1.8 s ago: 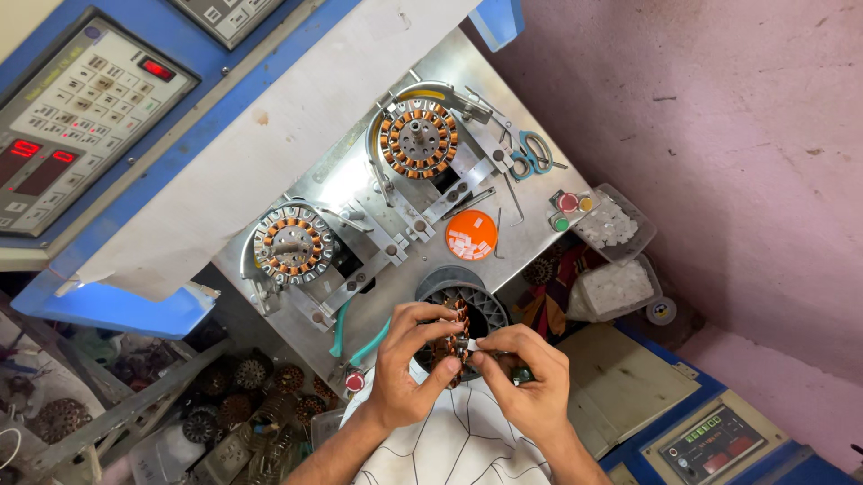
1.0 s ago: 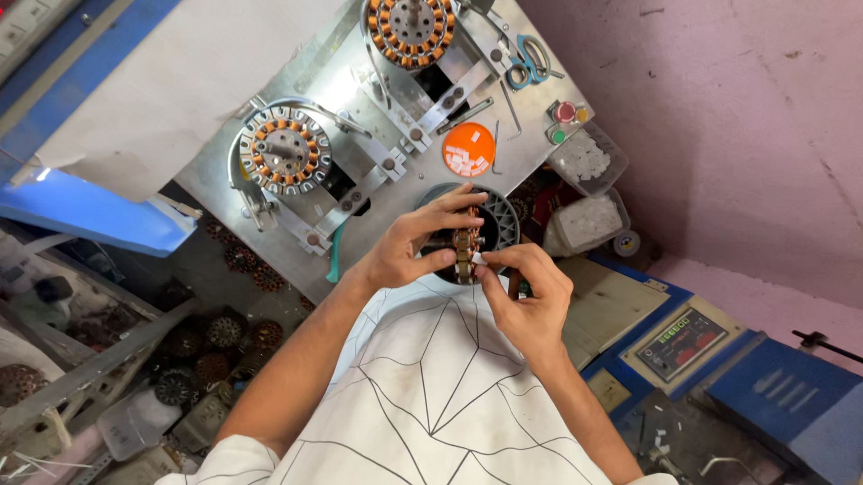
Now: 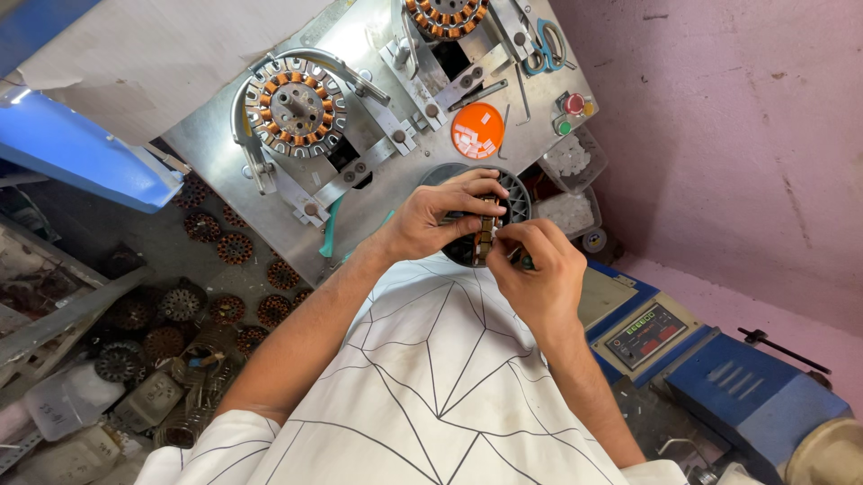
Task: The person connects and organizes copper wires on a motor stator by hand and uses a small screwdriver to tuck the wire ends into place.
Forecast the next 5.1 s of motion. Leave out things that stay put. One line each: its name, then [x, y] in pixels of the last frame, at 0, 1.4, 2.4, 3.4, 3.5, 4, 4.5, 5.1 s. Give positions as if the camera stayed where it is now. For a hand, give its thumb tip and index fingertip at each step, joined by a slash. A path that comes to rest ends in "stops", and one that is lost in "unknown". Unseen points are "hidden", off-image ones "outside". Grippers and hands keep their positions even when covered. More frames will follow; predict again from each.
copper-wound motor stator with shaft: [487, 229] [477, 234] [493, 229] [496, 231] [497, 227] [502, 222] [508, 215] [494, 220]
green-handled screwdriver: [526, 263] [538, 232] [515, 270] [557, 208] [553, 200] [541, 219] [549, 155] [539, 170]
left hand: [480, 229]/[498, 212] [469, 250]/[492, 183] [487, 230]/[507, 207] [487, 220]/[507, 202] [489, 220]/[507, 202] [495, 213]/[510, 194] [518, 264]/[524, 158] [501, 268]/[508, 161]
right hand: [496, 240]/[501, 231] [499, 236]/[507, 207] [505, 259]/[528, 278] [528, 208]/[593, 172] [529, 204]/[581, 158] [527, 212]/[557, 195] [490, 122]/[494, 111] [521, 159]/[521, 151]

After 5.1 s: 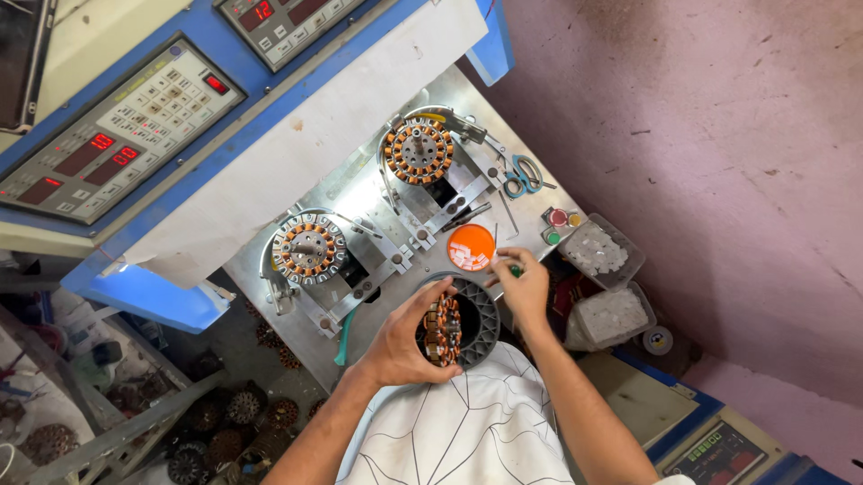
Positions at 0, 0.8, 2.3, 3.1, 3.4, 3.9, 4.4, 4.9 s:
copper-wound motor stator with shaft: [444, 327] [419, 342] [417, 349] [414, 350] stops
green-handled screwdriver: [514, 271] [509, 390] [461, 384] [449, 369] [473, 338] [476, 327] [480, 331] [472, 358]
small white insulation piece: [495, 260] [459, 360] [428, 347] [424, 339] [429, 348] [438, 345] [441, 352] [430, 356]
left hand: [456, 371]/[449, 277] [447, 365]/[441, 357] [414, 357]/[422, 330] [415, 347]/[421, 327] [411, 346]/[418, 325] [411, 376]/[420, 330] stops
right hand: [495, 263]/[496, 255] [471, 364]/[468, 354] [432, 353]/[437, 349] [428, 358]/[426, 343] [434, 353]/[436, 343] [443, 346]/[446, 338] [446, 352]/[449, 344] [434, 364]/[435, 350]

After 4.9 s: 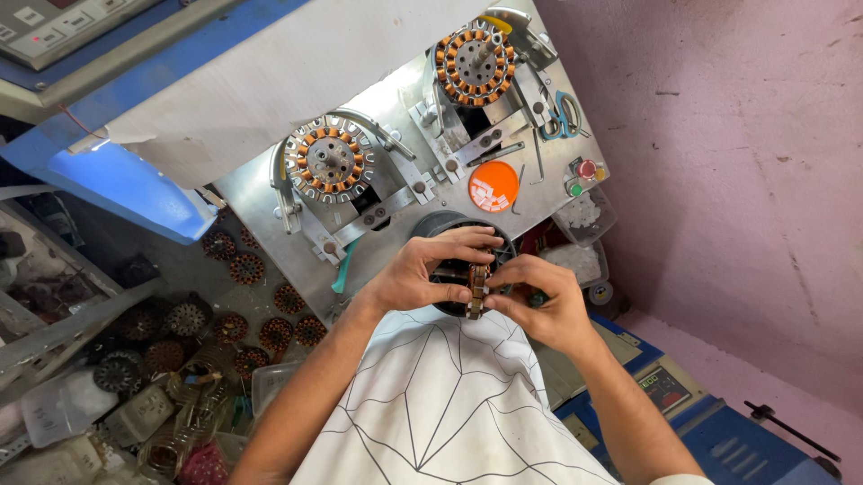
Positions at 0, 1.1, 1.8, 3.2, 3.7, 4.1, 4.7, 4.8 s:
copper-wound motor stator with shaft: [477, 284] [474, 293] [474, 295] [485, 298] [489, 299] [487, 301] [476, 312] [482, 314]
green-handled screwdriver: [534, 298] [527, 275] [522, 296] [554, 298] [561, 294] [528, 289] stops
left hand: [469, 303]/[490, 261] [465, 303]/[484, 266] [460, 292]/[486, 262] [477, 293]/[497, 265] [478, 296]/[500, 266] [476, 299]/[497, 269] [471, 310]/[493, 281] [470, 310]/[494, 281]
right hand: [488, 298]/[494, 284] [485, 283]/[488, 276] [487, 285]/[490, 274] [535, 287]/[573, 287] [544, 284]/[571, 276] [491, 284]/[510, 281] [495, 292]/[510, 282] [499, 293]/[512, 281]

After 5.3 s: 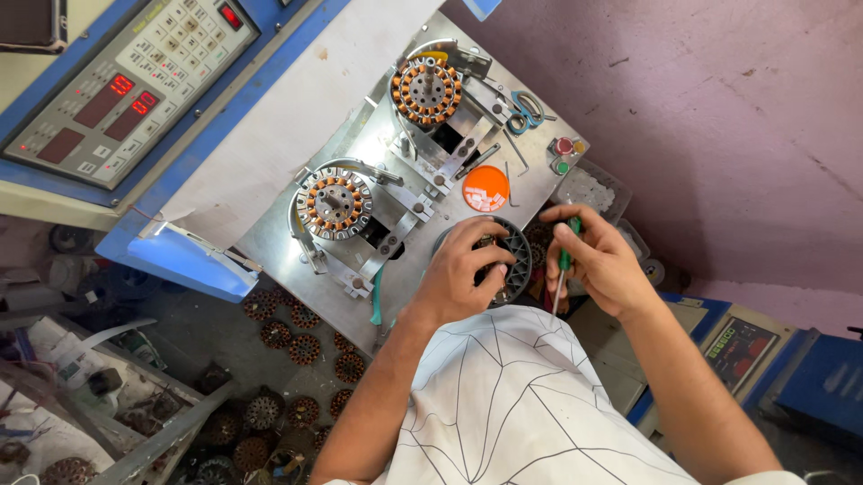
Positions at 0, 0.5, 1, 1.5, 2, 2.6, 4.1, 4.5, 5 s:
copper-wound motor stator with shaft: [491, 267] [506, 289] [491, 247] [491, 247] [491, 247] [491, 247] [496, 267] stops
green-handled screwdriver: [565, 256] [536, 302] [569, 292] [552, 291] [543, 274] [548, 263] [535, 296] [528, 282] [529, 262]
small white insulation piece: hidden hidden [534, 262] [504, 275] [512, 274] [512, 257] [509, 267] [502, 264] hidden
left hand: [499, 270]/[506, 262] [507, 274]/[507, 265] [541, 241]/[536, 235] [500, 274]/[501, 274] [503, 273]/[502, 266] [507, 265]/[504, 247] [493, 277]/[501, 250] [490, 266]/[498, 246] [490, 266]/[497, 245]
right hand: [558, 234]/[545, 219] [521, 279]/[514, 279] [527, 278]/[552, 251] [510, 282]/[514, 271] [516, 272]/[519, 267] [519, 269]/[520, 255] [509, 272]/[517, 271] [509, 272]/[508, 261] [513, 272]/[511, 257]

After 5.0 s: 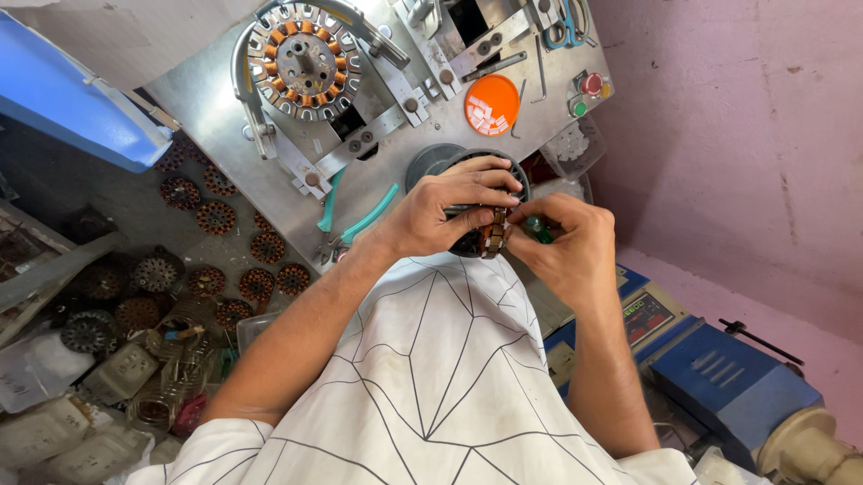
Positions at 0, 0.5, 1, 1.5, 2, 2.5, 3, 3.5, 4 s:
copper-wound motor stator with shaft: [495, 226] [494, 227] [492, 231] [504, 227] [522, 228] [520, 222] [522, 227] stops
green-handled screwdriver: [537, 228] [549, 219] [541, 214] [568, 245] [610, 266] [529, 286] [565, 282] [579, 280] [578, 245]
left hand: [493, 220]/[511, 201] [489, 236]/[511, 202] [486, 236]/[507, 202] [510, 274]/[530, 173] [510, 225]/[542, 192] [513, 231]/[532, 208] [513, 226]/[532, 204] [510, 228]/[531, 205] [510, 234]/[534, 210]
right hand: [514, 233]/[519, 216] [512, 233]/[516, 220] [502, 227]/[511, 219] [575, 235]/[598, 206] [575, 253]/[658, 260] [513, 282]/[541, 280] [543, 254]/[586, 299] [548, 255]/[602, 296] [549, 239]/[605, 248]

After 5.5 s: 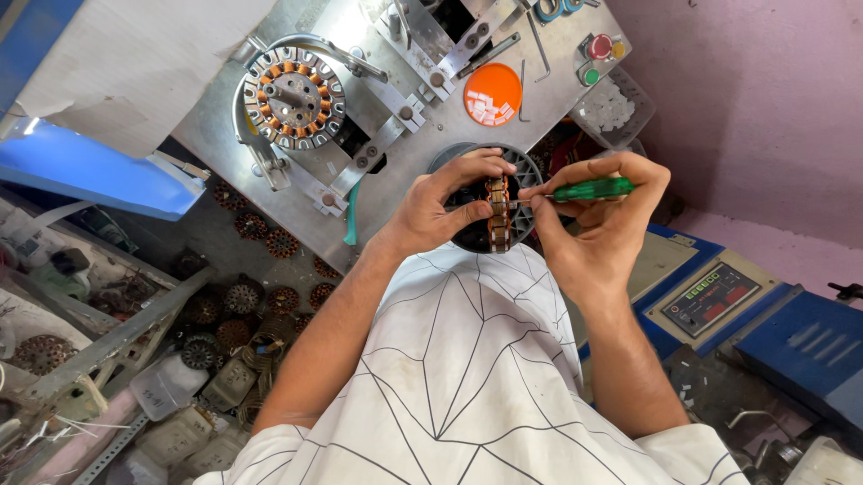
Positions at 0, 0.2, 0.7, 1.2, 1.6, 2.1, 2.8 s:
green-handled screwdriver: [577, 191] [576, 189] [541, 214] [564, 146] [531, 99] [578, 239] [553, 299]
small white insulation piece: hidden hidden hidden hidden [513, 96] [520, 215] [502, 277]
left hand: [493, 212]/[500, 170] [495, 211]/[500, 171] [491, 212]/[497, 170] [478, 201]/[487, 165] [478, 180]/[472, 160] [514, 222]/[511, 209] [492, 288]/[494, 274]
right hand: [540, 198]/[600, 173] [537, 199]/[596, 166] [522, 219]/[560, 211] [501, 110]/[505, 100] [511, 93]/[521, 86] [528, 219]/[533, 207] [513, 275]/[517, 267]

